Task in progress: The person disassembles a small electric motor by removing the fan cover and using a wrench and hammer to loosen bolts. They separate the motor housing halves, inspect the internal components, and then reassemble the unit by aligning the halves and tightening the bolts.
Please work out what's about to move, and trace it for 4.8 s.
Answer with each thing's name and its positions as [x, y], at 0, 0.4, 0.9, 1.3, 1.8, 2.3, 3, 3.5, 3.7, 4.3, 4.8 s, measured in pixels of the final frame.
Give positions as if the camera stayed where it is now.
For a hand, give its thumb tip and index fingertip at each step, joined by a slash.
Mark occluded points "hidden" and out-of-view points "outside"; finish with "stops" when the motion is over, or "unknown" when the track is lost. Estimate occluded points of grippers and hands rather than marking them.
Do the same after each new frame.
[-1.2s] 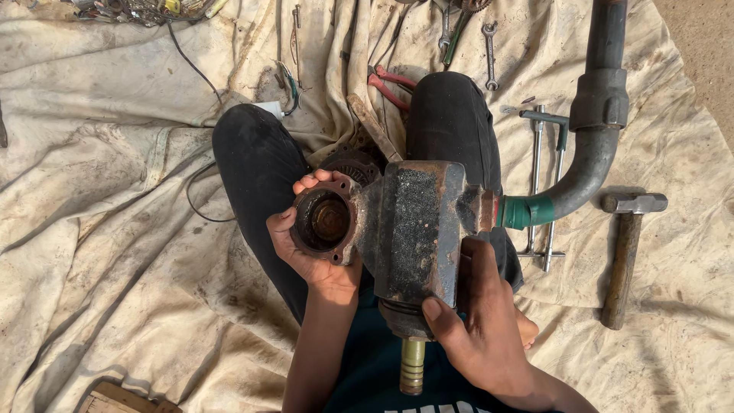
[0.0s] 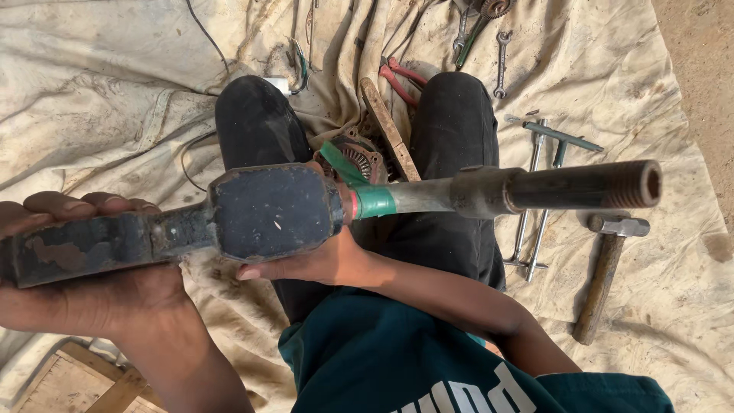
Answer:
dark metal pump housing with bent pipe: [275, 215] [254, 291] [210, 313] [211, 304] [244, 244] [249, 248] [213, 265] [267, 251] [270, 266] [299, 236] [253, 256]
left hand: [4, 261]/[76, 240] [75, 320]/[108, 307] [53, 329]/[89, 316] [50, 321]/[89, 307] [84, 303]/[86, 263] [8, 367]/[86, 284] [327, 281]/[290, 256] [230, 263]/[278, 248] [229, 281]/[265, 267] [285, 185]/[276, 164] [184, 250]/[171, 251]
right hand: [254, 284]/[249, 227] [268, 300]/[265, 244] [255, 285]/[231, 293] [262, 272]/[228, 271] [276, 255]/[262, 209] [298, 260]/[274, 208] [289, 344]/[290, 258] [306, 306]/[305, 241] [306, 314]/[302, 246] [315, 328]/[294, 297] [323, 318]/[323, 302]

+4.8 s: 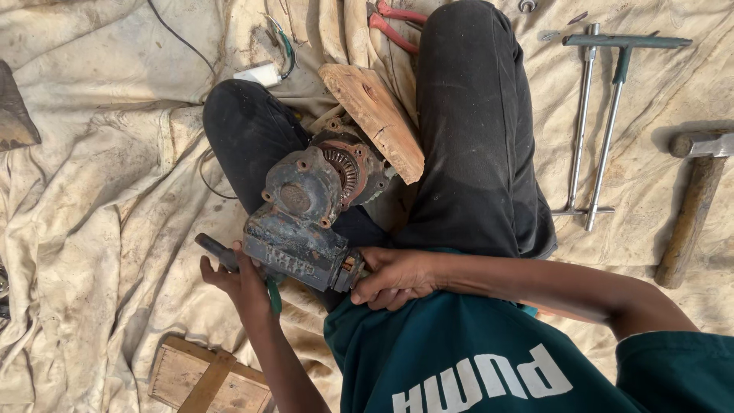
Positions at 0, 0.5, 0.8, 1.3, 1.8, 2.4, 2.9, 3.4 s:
dark metal pump housing with bent pipe: [296, 239] [271, 296] [224, 282] outside outside stops
electric motor with rusty impeller on wooden base: [350, 164] [350, 164] [350, 164] [350, 164] [339, 166] [351, 150] [354, 163] [373, 168]
left hand: [229, 251]/[222, 250] [209, 266]/[229, 259] [123, 299]/[146, 285] outside [344, 189]/[302, 136] [384, 177]/[311, 126] [401, 202]/[345, 150] [398, 211]/[354, 148]
right hand: [358, 300]/[358, 283] [341, 352]/[327, 295] [326, 383]/[293, 307] outside [361, 122]/[375, 86] [374, 100]/[383, 67] [388, 134]/[392, 97] [413, 158]/[425, 130]

